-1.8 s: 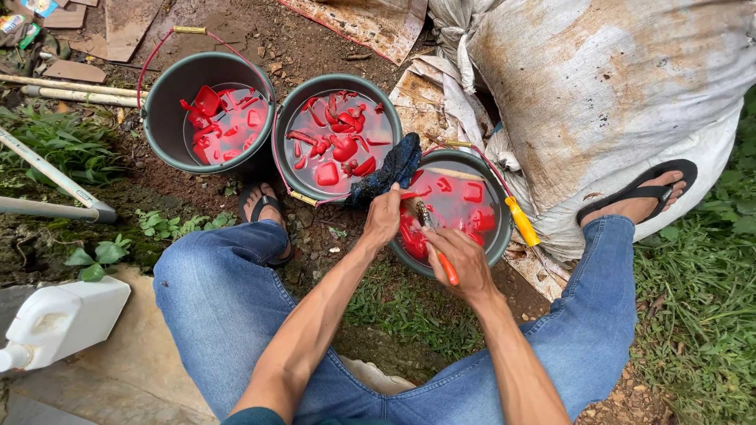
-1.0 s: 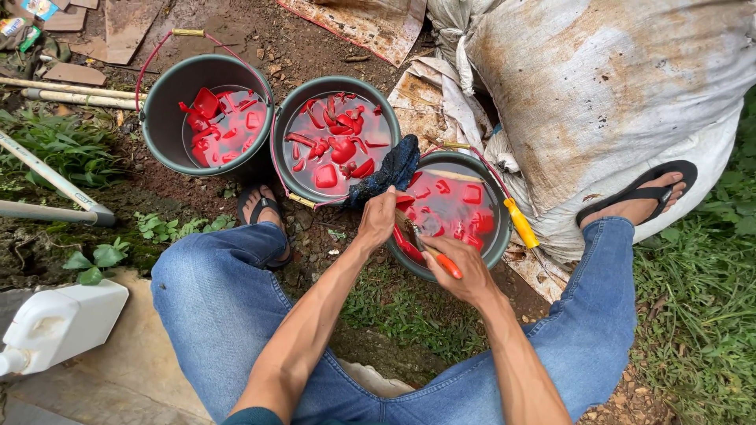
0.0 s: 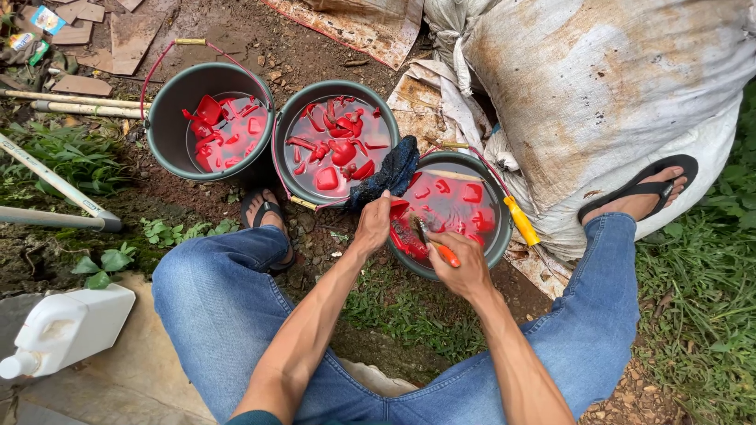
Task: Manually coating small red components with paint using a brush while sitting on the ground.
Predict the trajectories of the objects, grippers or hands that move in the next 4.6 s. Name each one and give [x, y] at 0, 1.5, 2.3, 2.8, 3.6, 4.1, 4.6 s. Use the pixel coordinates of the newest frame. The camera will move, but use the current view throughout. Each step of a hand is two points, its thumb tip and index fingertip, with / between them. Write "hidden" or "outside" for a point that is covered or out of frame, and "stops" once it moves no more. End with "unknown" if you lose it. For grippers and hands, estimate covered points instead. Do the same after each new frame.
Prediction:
paintbrush with orange handle: [432, 240] [443, 252] [446, 245] [456, 240] [443, 244] [450, 244] [433, 241]
red scoop-shaped plastic part: [399, 213] [421, 225] [418, 230] [420, 222] [418, 224] stops
left hand: [385, 194]/[406, 207] [417, 209]/[425, 216] [409, 218]/[425, 218] [410, 208]/[425, 209] [411, 212]/[427, 216] [408, 209]/[426, 214] [404, 205]/[421, 221]
right hand: [433, 250]/[428, 238] [438, 259]/[432, 251] [445, 256]/[439, 248] [458, 252]/[451, 243] [449, 258]/[441, 252] [453, 257]/[447, 251] [433, 254]/[430, 246]

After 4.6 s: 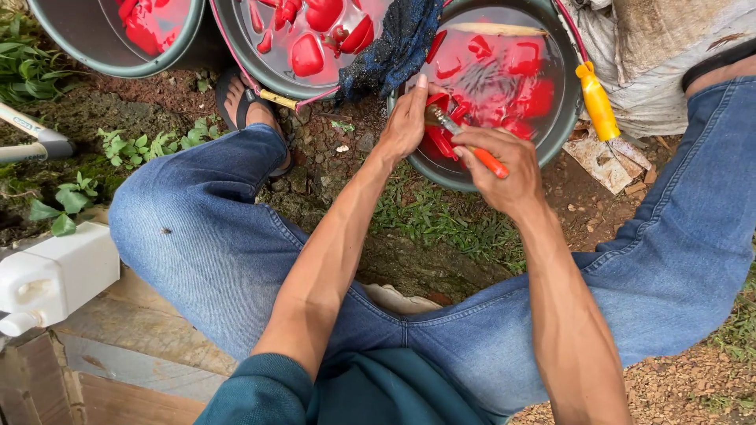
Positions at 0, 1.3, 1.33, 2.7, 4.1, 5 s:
paintbrush with orange handle: [461, 136] [480, 127] [480, 128] [509, 123] [482, 136] [484, 130]
red scoop-shaped plastic part: [436, 109] [445, 108] [444, 111] [450, 101] [440, 100] [451, 128]
left hand: [419, 81]/[446, 99] [430, 79]/[451, 93] [430, 80]/[451, 91] [453, 81]/[463, 66] [428, 77]/[453, 78] [455, 92]/[457, 97]
right hand: [461, 154]/[456, 143] [479, 136]/[475, 127] [478, 138]/[475, 126] [514, 131]/[509, 118] [486, 151]/[477, 144] [482, 135]/[474, 129]

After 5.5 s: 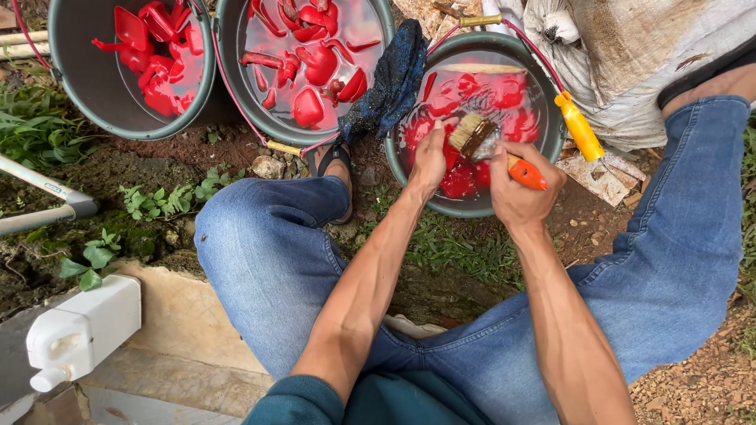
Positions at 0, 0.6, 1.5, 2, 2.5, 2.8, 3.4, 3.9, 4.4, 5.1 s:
paintbrush with orange handle: [497, 150] [500, 140] [508, 161] [511, 156] [512, 159] [486, 152] [475, 152] [482, 151] [479, 156] [487, 161]
red scoop-shaped plastic part: [450, 149] [453, 143] [447, 129] [446, 124] [434, 121] [446, 131] [444, 129] [448, 135] [448, 134] [438, 128]
left hand: [440, 122]/[461, 118] [446, 123]/[458, 118] [430, 108]/[441, 91] [444, 118]/[435, 96] [423, 110]/[428, 94] [435, 103]/[457, 112] [433, 102]/[457, 107] [430, 111]/[456, 126] [429, 110]/[452, 114] [412, 110]/[434, 110]
right hand: [503, 149]/[496, 145] [508, 143]/[503, 138] [515, 158]/[508, 156] [521, 160]/[514, 150] [525, 165]/[515, 148] [486, 166]/[476, 152] [474, 161]/[463, 150] [482, 159]/[471, 147] [481, 163]/[469, 157] [486, 163]/[476, 156]

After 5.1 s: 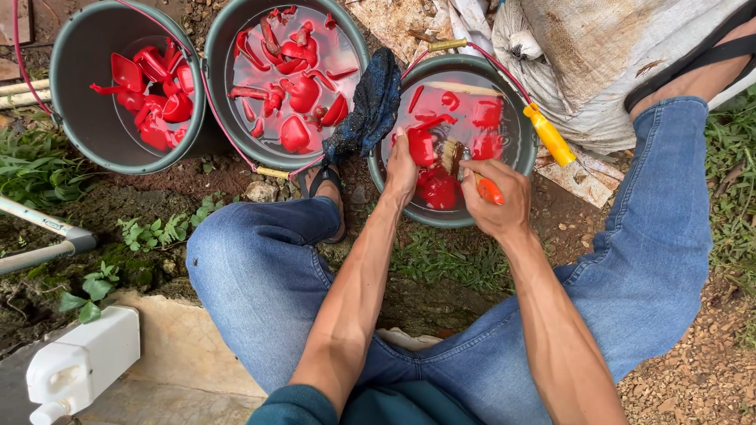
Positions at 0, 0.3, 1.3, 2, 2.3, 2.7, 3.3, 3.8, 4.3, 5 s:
paintbrush with orange handle: [469, 172] [469, 175] [465, 171] [455, 165] [469, 162] [457, 184] [462, 157] [474, 154] [482, 157] [477, 153]
red scoop-shaped plastic part: [423, 144] [417, 143] [424, 148] [425, 152] [421, 147] [415, 137] [427, 161] [429, 155] [417, 153] [425, 156]
left hand: [397, 127]/[419, 127] [390, 125]/[418, 122] [403, 131]/[424, 124] [407, 131]/[433, 140] [398, 125]/[425, 137] [396, 127]/[414, 121] [413, 131]/[429, 150] [416, 142]/[427, 158] [407, 135]/[420, 140] [415, 139]/[423, 155]
right hand: [468, 174]/[459, 168] [471, 178]/[461, 169] [464, 178]/[456, 171] [455, 175]/[445, 168] [471, 169]/[461, 162] [457, 193]/[448, 186] [465, 169]/[455, 160] [475, 162]/[467, 154] [484, 163]/[478, 157] [479, 158]/[472, 148]

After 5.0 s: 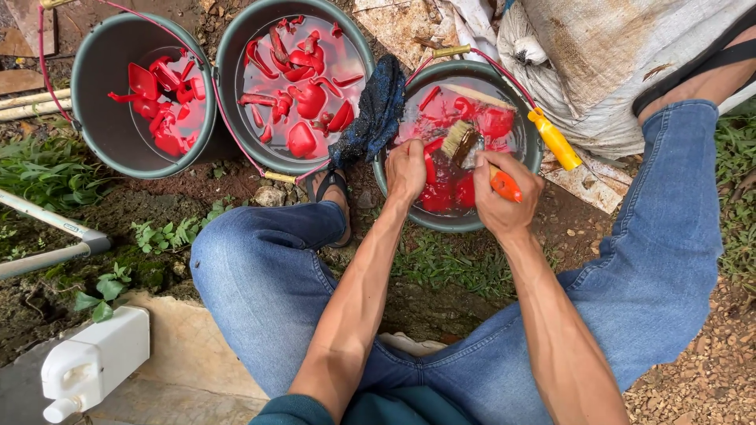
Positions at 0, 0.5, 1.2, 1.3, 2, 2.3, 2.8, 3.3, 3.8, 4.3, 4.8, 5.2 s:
paintbrush with orange handle: [480, 158] [460, 162] [485, 179] [493, 175] [475, 159] [472, 159] [498, 145] [501, 173] [461, 179] [465, 175] [470, 175] [451, 175]
red scoop-shaped plastic part: [430, 162] [428, 162] [411, 150] [413, 153] [435, 165] [439, 166] [439, 162] [440, 162] [433, 168] [429, 154] [426, 152] [426, 148]
left hand: [419, 145]/[428, 161] [417, 144]/[423, 160] [394, 133]/[409, 126] [396, 130]/[411, 128] [425, 125]/[445, 146] [422, 132]/[437, 154] [430, 143]/[444, 141] [430, 145]/[442, 136] [420, 132]/[441, 136] [407, 127]/[439, 124] [414, 131]/[428, 124] [401, 130]/[437, 124]
right hand: [482, 163]/[475, 154] [462, 177]/[454, 170] [490, 176]/[485, 175] [499, 172]/[490, 173] [478, 164]/[473, 157] [474, 166]/[468, 158] [505, 156]/[499, 143] [503, 168]/[501, 166] [465, 192]/[455, 183] [470, 186]/[463, 180] [470, 184]/[467, 176] [454, 187]/[445, 178]

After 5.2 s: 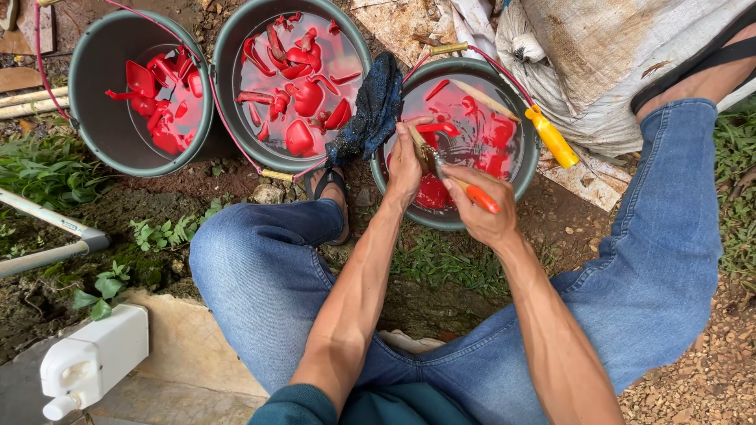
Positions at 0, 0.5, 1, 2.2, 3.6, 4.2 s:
paintbrush with orange handle: [449, 171] [476, 168] [483, 158] [468, 157] [472, 155] [509, 144]
red scoop-shaped plastic part: [424, 144] [425, 148] [426, 150] [424, 126] [436, 121] [426, 129]
left hand: [398, 126]/[435, 120] [404, 129]/[427, 121] [410, 132]/[428, 135] [421, 122]/[422, 129] [417, 121]/[415, 110] [405, 124]/[406, 108]
right hand: [451, 183]/[442, 174] [477, 175]/[470, 166] [486, 167]/[476, 157] [475, 164]/[465, 157] [480, 166]/[471, 155] [521, 149]/[513, 137]

